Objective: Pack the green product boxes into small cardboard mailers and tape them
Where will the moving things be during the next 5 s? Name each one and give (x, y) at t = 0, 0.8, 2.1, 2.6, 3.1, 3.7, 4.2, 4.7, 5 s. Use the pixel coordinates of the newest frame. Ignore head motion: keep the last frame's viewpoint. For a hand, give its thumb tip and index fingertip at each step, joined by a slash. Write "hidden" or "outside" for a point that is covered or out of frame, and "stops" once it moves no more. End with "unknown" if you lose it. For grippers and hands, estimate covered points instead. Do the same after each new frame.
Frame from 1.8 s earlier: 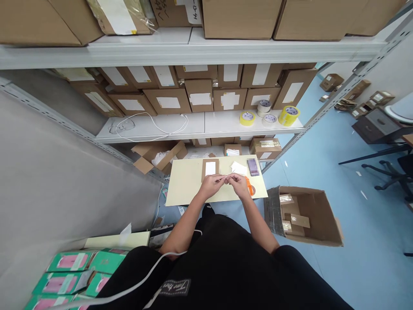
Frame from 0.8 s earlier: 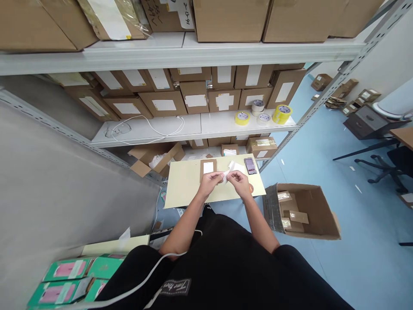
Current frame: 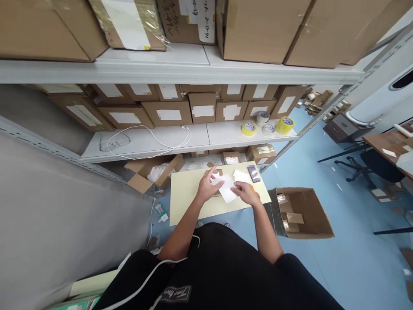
white adhesive label: (225, 187) (204, 168) (228, 173) (231, 171) (231, 170) (234, 173) (226, 174) (204, 175) (177, 165)
left hand: (223, 182)/(220, 171) (200, 171)/(201, 169) (226, 175)/(222, 172) (229, 172)/(225, 170) (229, 171)/(222, 162) (236, 172)/(235, 173) (224, 172)/(227, 174) (203, 174)/(207, 177) (166, 168)/(173, 171)
right hand: (230, 187)/(235, 191) (220, 173)/(220, 174) (244, 179)/(243, 181) (247, 177)/(246, 179) (246, 174)/(245, 177) (238, 174)/(237, 176) (229, 175)/(229, 176) (206, 175)/(210, 176) (218, 168)/(222, 171)

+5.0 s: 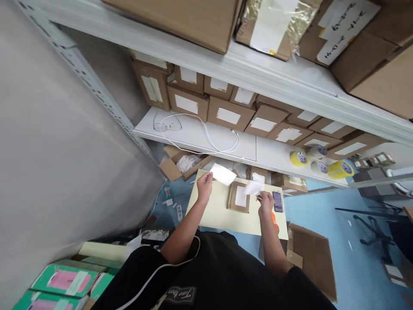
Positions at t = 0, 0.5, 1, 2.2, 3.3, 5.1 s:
small cardboard mailer: (239, 197) (239, 197) (239, 197) (235, 194) (226, 194) (219, 193)
white adhesive label: (223, 174) (179, 173) (220, 180) hidden hidden hidden
label backing paper: (254, 187) (200, 167) hidden hidden hidden hidden
left hand: (213, 173)/(216, 177) (175, 178)/(178, 178) (219, 187)/(218, 186) (237, 199)/(233, 201) (228, 199)/(222, 191) unknown
right hand: (259, 190)/(261, 195) (201, 165)/(204, 164) (227, 184)/(223, 192) (241, 201)/(246, 198) (239, 202)/(240, 199) (227, 206)/(228, 199)

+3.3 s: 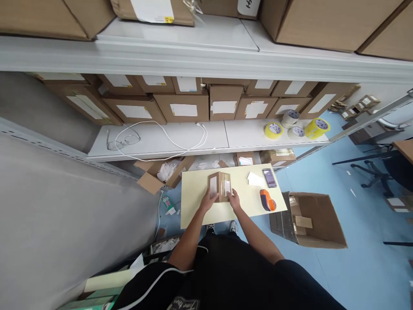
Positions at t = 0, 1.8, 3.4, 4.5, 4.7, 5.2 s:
small cardboard mailer: (219, 187) (213, 188) (380, 233) (304, 219) stops
right hand: (228, 192)/(231, 188) (217, 200)/(217, 193) unknown

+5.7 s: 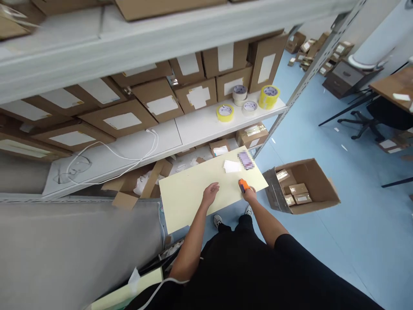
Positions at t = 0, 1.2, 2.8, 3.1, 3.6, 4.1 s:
orange and blue tape dispenser: (245, 187) (232, 153) (265, 135) (255, 135) (255, 134) (223, 152)
used-up tape roll: hidden (215, 171) (239, 91) stops
yellow tape roll: (225, 112) (225, 112) (224, 112) (225, 119) (227, 127) (212, 165)
left hand: (219, 187)/(219, 184) (207, 167)/(210, 162) (222, 124)/(221, 115) (221, 128)/(222, 124) (228, 127)/(227, 127) (214, 166)/(214, 161)
right hand: (241, 192)/(243, 191) (232, 161)/(233, 159) (267, 140)/(265, 138) (258, 142)/(256, 140) (256, 142)/(254, 138) (224, 171)/(221, 159)

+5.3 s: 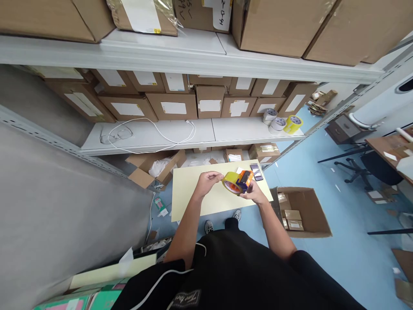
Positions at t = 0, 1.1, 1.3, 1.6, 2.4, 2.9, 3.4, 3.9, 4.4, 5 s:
orange and blue tape dispenser: (243, 181) (230, 184) (235, 184) (242, 178) (245, 172) (243, 171) (239, 169) (236, 168) (233, 164) (228, 184)
yellow tape roll: (232, 183) (223, 176) (226, 180) (230, 177) (230, 175) (230, 177) (229, 174) (227, 174) (223, 170) (223, 170)
left hand: (225, 176)/(223, 177) (213, 163)/(214, 169) (217, 165)/(217, 170) (220, 167)/(220, 170) (229, 186)/(230, 179) (229, 187)/(229, 182) (229, 183)/(227, 177) (229, 183)/(225, 176) (222, 178)/(221, 173) (216, 166)/(217, 167)
right hand: (239, 196)/(237, 182) (225, 193)/(227, 183) (227, 195)/(229, 185) (233, 189)/(235, 179) (237, 184)/(238, 174) (238, 183)/(235, 179) (236, 170)/(236, 173) (232, 169)/(233, 172) (230, 178)/(228, 170) (227, 192)/(228, 183)

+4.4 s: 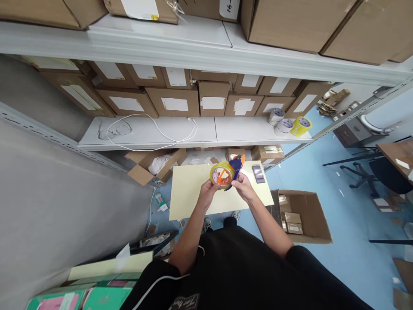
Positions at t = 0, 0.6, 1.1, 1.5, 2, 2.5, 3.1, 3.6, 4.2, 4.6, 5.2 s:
orange and blue tape dispenser: (234, 169) (228, 190) (236, 183) (248, 149) (250, 129) stops
yellow tape roll: (222, 176) (223, 177) (230, 176) (254, 141) (257, 124) stops
left hand: (221, 183)/(221, 176) (215, 171)/(216, 171) (218, 164)/(216, 160) (219, 160)/(214, 155) (227, 157)/(221, 154) (220, 171)/(215, 166) outside outside outside outside unknown
right hand: (230, 184)/(228, 174) (225, 199)/(228, 189) (236, 193)/(234, 181) (252, 154)/(250, 148) (254, 134)/(252, 127) (242, 153)/(240, 141) (162, 251)/(151, 238) outside outside outside outside

